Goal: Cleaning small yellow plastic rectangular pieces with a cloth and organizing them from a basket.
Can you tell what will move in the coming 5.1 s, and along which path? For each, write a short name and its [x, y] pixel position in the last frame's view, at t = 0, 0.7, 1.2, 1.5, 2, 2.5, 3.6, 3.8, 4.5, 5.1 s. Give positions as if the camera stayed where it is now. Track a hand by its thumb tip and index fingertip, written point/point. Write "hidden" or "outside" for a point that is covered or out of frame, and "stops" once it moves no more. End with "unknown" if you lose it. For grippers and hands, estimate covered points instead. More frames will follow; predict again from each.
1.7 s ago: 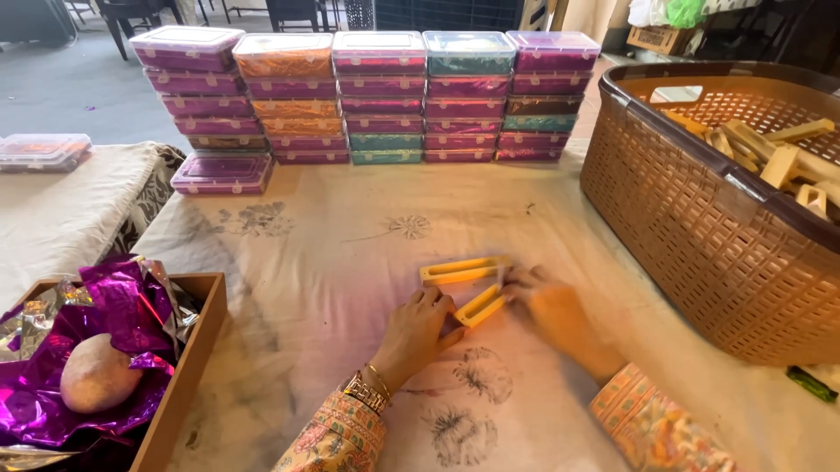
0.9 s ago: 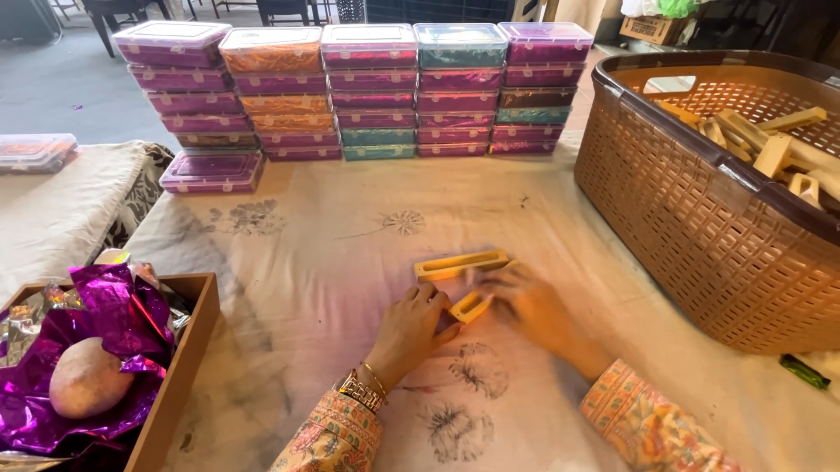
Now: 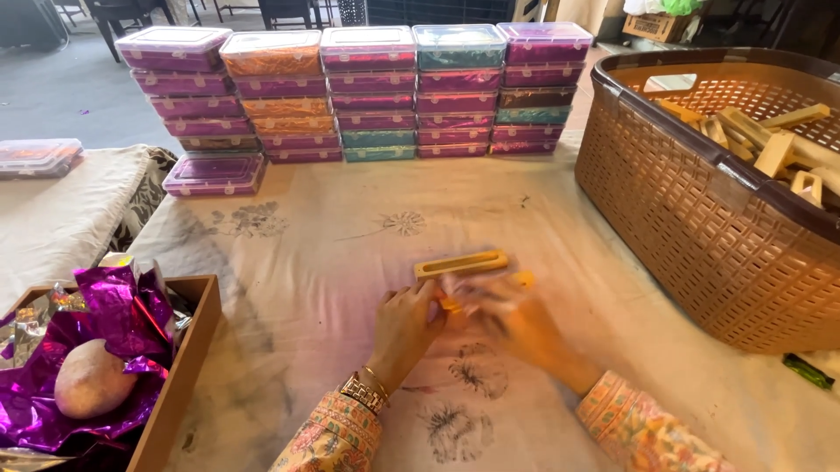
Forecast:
small pale pink cloth: [457, 294] [456, 300] [460, 298] [507, 256] [465, 296] [457, 299] [465, 300] [489, 274] [488, 279] [465, 303]
left hand: [442, 310]/[438, 298] [448, 313]/[439, 302] [449, 315]/[440, 302] [446, 307]/[444, 285] [456, 323]/[448, 297] [457, 322]/[445, 287] [456, 325]/[442, 287] [454, 325]/[446, 286] stops
right hand: [483, 309]/[464, 292] [476, 319]/[453, 304] [484, 317]/[467, 308] [532, 264]/[520, 253] [476, 323]/[466, 309] [469, 326]/[464, 314] [476, 322]/[461, 308] [501, 295]/[492, 280] [489, 293]/[484, 268] [484, 314]/[464, 291]

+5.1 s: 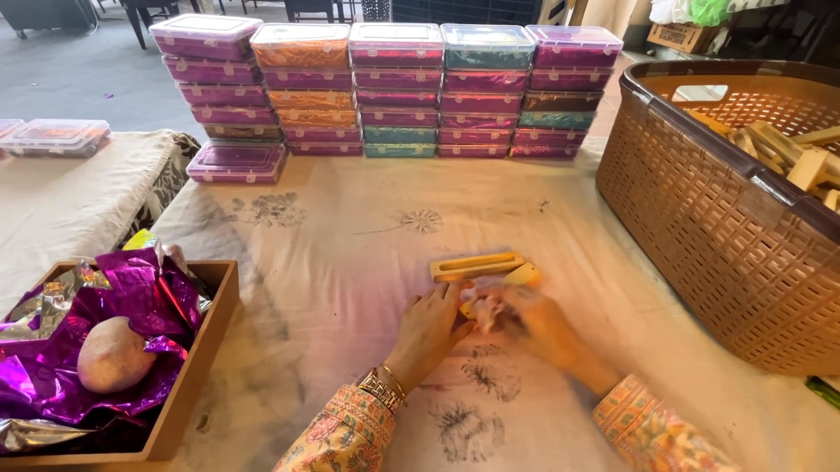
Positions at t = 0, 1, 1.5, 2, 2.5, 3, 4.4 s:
small pale pink cloth: [483, 305] [522, 282] [513, 285] [515, 287] [512, 281] [503, 289] [522, 281]
left hand: [475, 328]/[469, 288] [472, 328]/[468, 287] [470, 329]/[466, 287] [472, 330]/[467, 287] [470, 327]/[464, 288] [469, 323]/[460, 304] [461, 320]/[458, 286]
right hand: [502, 318]/[483, 293] [526, 295]/[514, 277] [514, 305]/[498, 282] [518, 303]/[507, 286] [517, 302]/[508, 286] [511, 311]/[497, 292] [521, 302]/[514, 281]

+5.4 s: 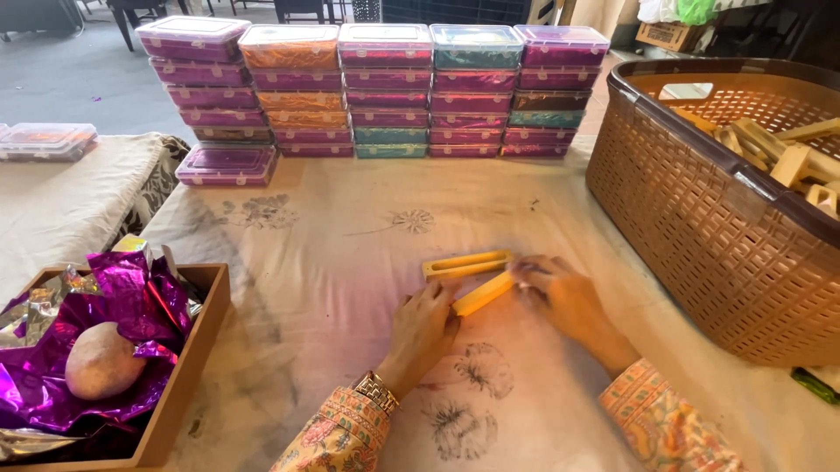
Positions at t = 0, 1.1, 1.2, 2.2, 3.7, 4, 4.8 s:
small pale pink cloth: [521, 274] [515, 287] [512, 287] [478, 294] [518, 278] [473, 310] [511, 283]
left hand: [457, 319]/[459, 281] [470, 328]/[463, 276] [470, 328]/[464, 276] [469, 330]/[461, 274] [471, 331]/[460, 274] [470, 329]/[460, 274] [460, 313]/[454, 303]
right hand: [523, 290]/[510, 270] [516, 306]/[508, 293] [515, 306]/[508, 295] [498, 317]/[480, 297] [521, 298]/[509, 281] [492, 324]/[470, 308] [511, 296]/[497, 274]

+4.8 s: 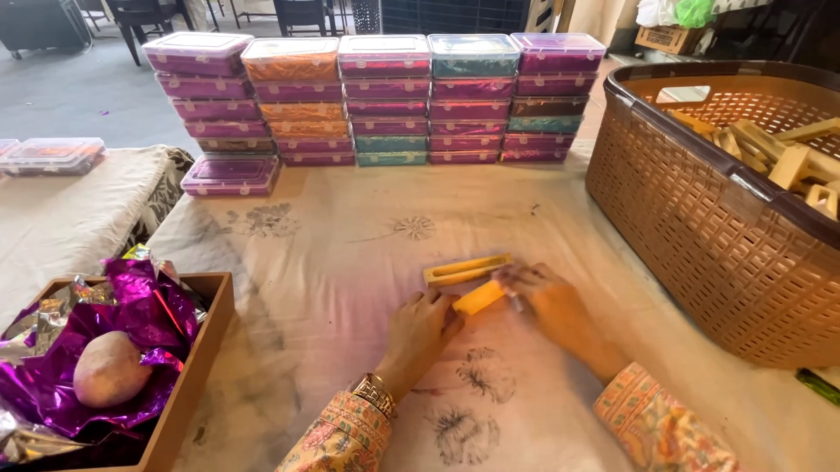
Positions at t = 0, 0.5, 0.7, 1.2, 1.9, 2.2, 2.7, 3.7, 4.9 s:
small pale pink cloth: [512, 286] [502, 295] [508, 294] [527, 281] [503, 290] [514, 279] [490, 291] [466, 323] [480, 303]
right hand: [513, 298]/[498, 277] [506, 312]/[498, 297] [513, 311]/[500, 290] [525, 295]/[519, 284] [507, 306]/[496, 288] [515, 294]/[505, 276] [494, 308]/[480, 287] [479, 337]/[463, 319] [489, 319]/[477, 303]

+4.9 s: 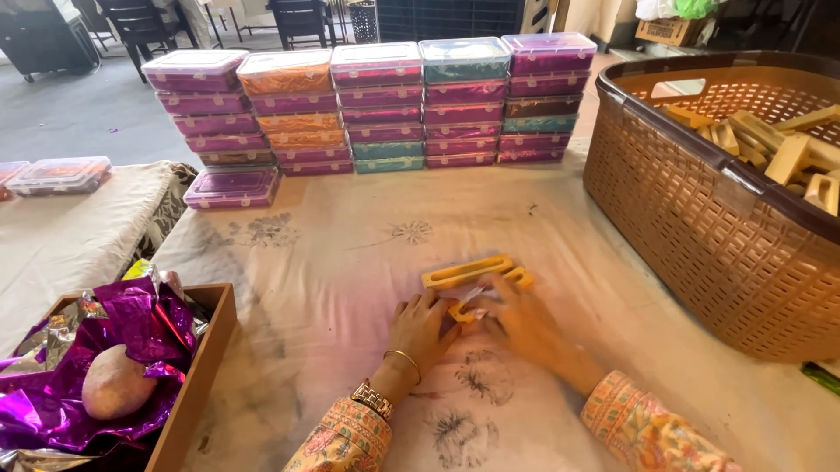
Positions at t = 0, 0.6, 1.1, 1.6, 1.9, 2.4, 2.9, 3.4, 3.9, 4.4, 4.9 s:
yellow slotted rectangular plastic piece: [491, 295] [488, 296] [459, 247] [420, 259] [414, 264] stops
yellow slotted rectangular plastic piece: [467, 271] [467, 271] [467, 271] [467, 271] [462, 278] [483, 301] [485, 299] [482, 304] [482, 307] [490, 304] [490, 305]
small pale pink cloth: [478, 304] [487, 293] [530, 266] [519, 279] [518, 281] [521, 285] [518, 283] [506, 287] [494, 295] [457, 320] [464, 317]
left hand: [460, 329]/[453, 306] [461, 330]/[454, 308] [434, 286]/[424, 265] [432, 307]/[430, 272] [441, 315]/[439, 302] [452, 327]/[455, 316] [459, 326]/[459, 317] [458, 325]/[453, 298] [462, 328]/[457, 298] [461, 332]/[452, 278] [464, 335]/[455, 280]
right hand: [487, 320]/[475, 304] [494, 313]/[481, 303] [536, 276]/[527, 253] [524, 286]/[520, 258] [521, 289]/[517, 281] [523, 287]/[526, 270] [519, 293]/[514, 281] [510, 306]/[498, 295] [503, 315]/[485, 303] [476, 335]/[453, 318] [485, 333]/[462, 316]

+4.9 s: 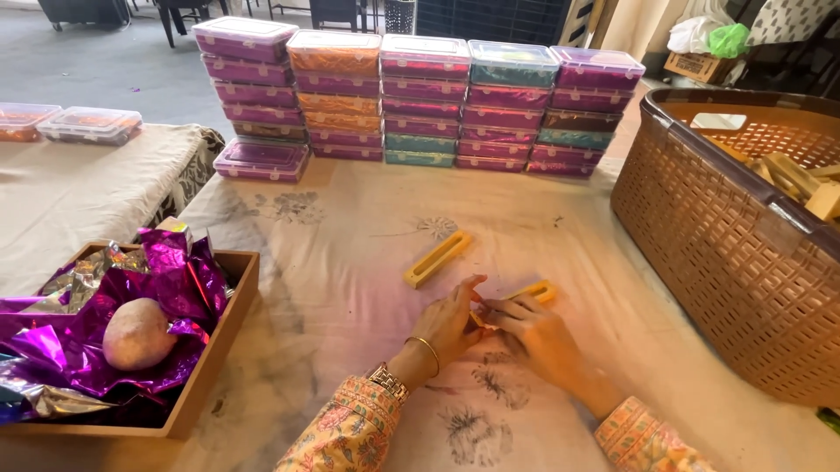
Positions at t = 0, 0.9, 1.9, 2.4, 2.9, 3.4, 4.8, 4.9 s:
small pale pink cloth: [486, 315] [548, 285] [504, 306] [482, 325] [506, 303] [544, 289] [520, 299] [495, 313]
right hand: [505, 333]/[485, 313] [549, 304]/[536, 292] [520, 321]/[499, 308] [494, 343]/[477, 318] [519, 322]/[499, 300] [543, 312]/[535, 287] [526, 317]/[511, 300] [513, 328]/[493, 310]

